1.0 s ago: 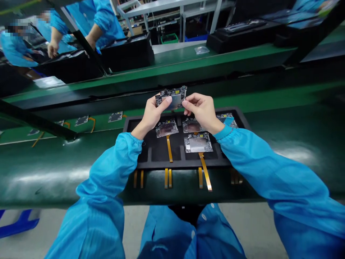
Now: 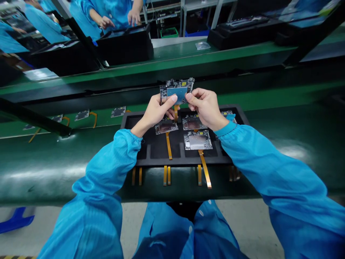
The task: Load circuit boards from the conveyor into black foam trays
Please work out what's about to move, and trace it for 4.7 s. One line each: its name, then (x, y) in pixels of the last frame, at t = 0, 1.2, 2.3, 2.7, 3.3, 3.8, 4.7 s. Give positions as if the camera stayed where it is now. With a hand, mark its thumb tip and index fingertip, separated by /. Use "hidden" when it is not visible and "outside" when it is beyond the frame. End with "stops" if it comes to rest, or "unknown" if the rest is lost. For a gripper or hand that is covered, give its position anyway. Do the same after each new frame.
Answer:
circuit board with orange ribbon cable: (177, 92) (166, 143) stops
circuit board with orange ribbon cable: (119, 112) (119, 112) (119, 112) (135, 104) (159, 70) (199, 84) (178, 93)
left hand: (179, 95)/(175, 102) (156, 146)/(151, 138) (123, 111)/(124, 104) (135, 114)/(135, 106) (146, 84)/(141, 80) (175, 95)/(167, 93) (182, 101)/(177, 104)
right hand: (180, 91)/(192, 100) (169, 129)/(168, 126) (165, 130)/(168, 122) (165, 128)/(168, 121) (174, 107)/(171, 101) (181, 97)/(180, 92) (178, 95)/(187, 99)

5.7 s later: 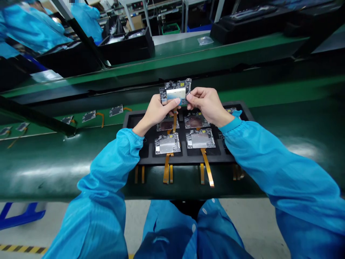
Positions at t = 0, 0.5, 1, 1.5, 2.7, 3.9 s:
circuit board with orange ribbon cable: (176, 93) (134, 116) (137, 144) (139, 142) (138, 146) (138, 146)
circuit board with orange ribbon cable: (116, 111) (116, 111) (116, 111) (116, 111) (132, 105) (175, 99)
left hand: (182, 98)/(176, 103) (140, 121)/(136, 124) (139, 149)/(132, 150) (131, 143)/(122, 147) (134, 114)/(133, 107) (175, 103)/(168, 103)
right hand: (179, 94)/(190, 100) (183, 86)/(184, 95) (171, 140)/(172, 135) (171, 140)/(173, 135) (171, 142)/(174, 137) (176, 103)/(173, 106)

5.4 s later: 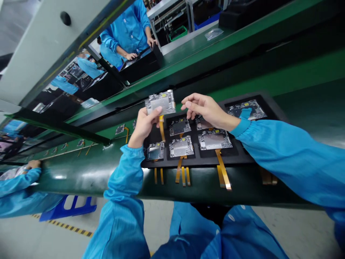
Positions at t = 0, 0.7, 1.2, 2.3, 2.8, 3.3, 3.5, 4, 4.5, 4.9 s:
circuit board with orange ribbon cable: (161, 104) (154, 133) (156, 134) (156, 134) (156, 134) (156, 134) (156, 134) (156, 134) hidden hidden
black foam tray: (199, 135) (199, 135) (199, 135) hidden (185, 131) (227, 128) (242, 128) (259, 136) (264, 162) (264, 162)
left hand: (164, 108)/(159, 116) (154, 133)/(147, 140) (146, 131)/(145, 127) unknown
right hand: (178, 104)/(184, 106) (176, 116)/(184, 117) (181, 108)/(188, 109) (316, 109)/(332, 110) unknown

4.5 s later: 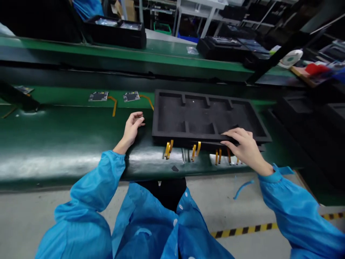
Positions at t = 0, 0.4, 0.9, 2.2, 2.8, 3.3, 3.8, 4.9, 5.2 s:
circuit board with orange ribbon cable: (131, 96) (134, 96) (138, 97) (194, 72) (207, 79) (264, 98) hidden (243, 113) (243, 113)
black foam tray: (209, 117) (211, 120) (210, 119) (204, 122) stops
left hand: (144, 118)/(142, 114) (136, 105)/(132, 92) (139, 104)/(136, 96) (186, 89)/(190, 58) (191, 93)/(205, 66) (167, 76)/(167, 49) (141, 84)/(139, 75) (135, 89)/(132, 85) (134, 89)/(130, 86)
right hand: (222, 138)/(220, 136) (223, 142)/(221, 139) (222, 142)/(221, 139) (206, 79)/(208, 74) (206, 80)/(215, 89) (268, 101)/(276, 103) unknown

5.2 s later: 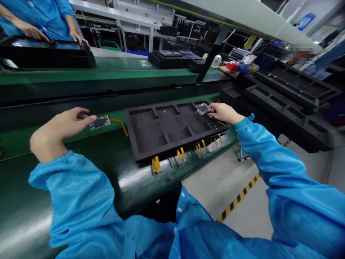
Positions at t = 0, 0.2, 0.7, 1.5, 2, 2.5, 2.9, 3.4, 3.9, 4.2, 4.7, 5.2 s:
circuit board with orange ribbon cable: (100, 122) (100, 122) (100, 122) (112, 120) (112, 117) (71, 82) (146, 82) (186, 109) (220, 108) (213, 117) (213, 119) (213, 121)
left hand: (95, 115)/(89, 112) (97, 115)/(91, 112) (99, 116)/(94, 113) (118, 126)/(111, 115) (118, 124)/(113, 116) (79, 90)/(66, 86) (142, 92)/(134, 92) (174, 119)/(173, 115) (164, 125)/(165, 113) (149, 118)/(149, 108) (129, 114)/(129, 105) (114, 117)/(112, 111)
right hand: (209, 114)/(206, 110) (206, 113)/(204, 112) (209, 118)/(210, 115) (203, 118)/(204, 115) (202, 116)/(202, 114) (203, 110)/(201, 110) (169, 100)/(168, 97) (185, 114)/(187, 119) (219, 108)/(227, 110) (213, 117)/(218, 120) (217, 118)/(217, 121) (219, 118)/(217, 119)

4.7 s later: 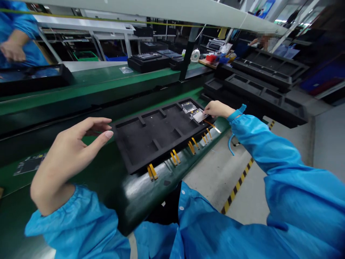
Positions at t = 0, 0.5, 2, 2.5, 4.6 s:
circuit board with orange ribbon cable: (30, 164) (30, 164) (48, 157) (105, 137) (171, 114)
left hand: (112, 133)/(112, 123) (98, 138)/(97, 130) (63, 140)/(35, 140) (121, 131)/(101, 127) (47, 150)/(31, 156)
right hand: (204, 114)/(204, 116) (205, 114)/(203, 115) (203, 126)/(202, 126) (148, 136)/(148, 132) (175, 113)/(181, 111)

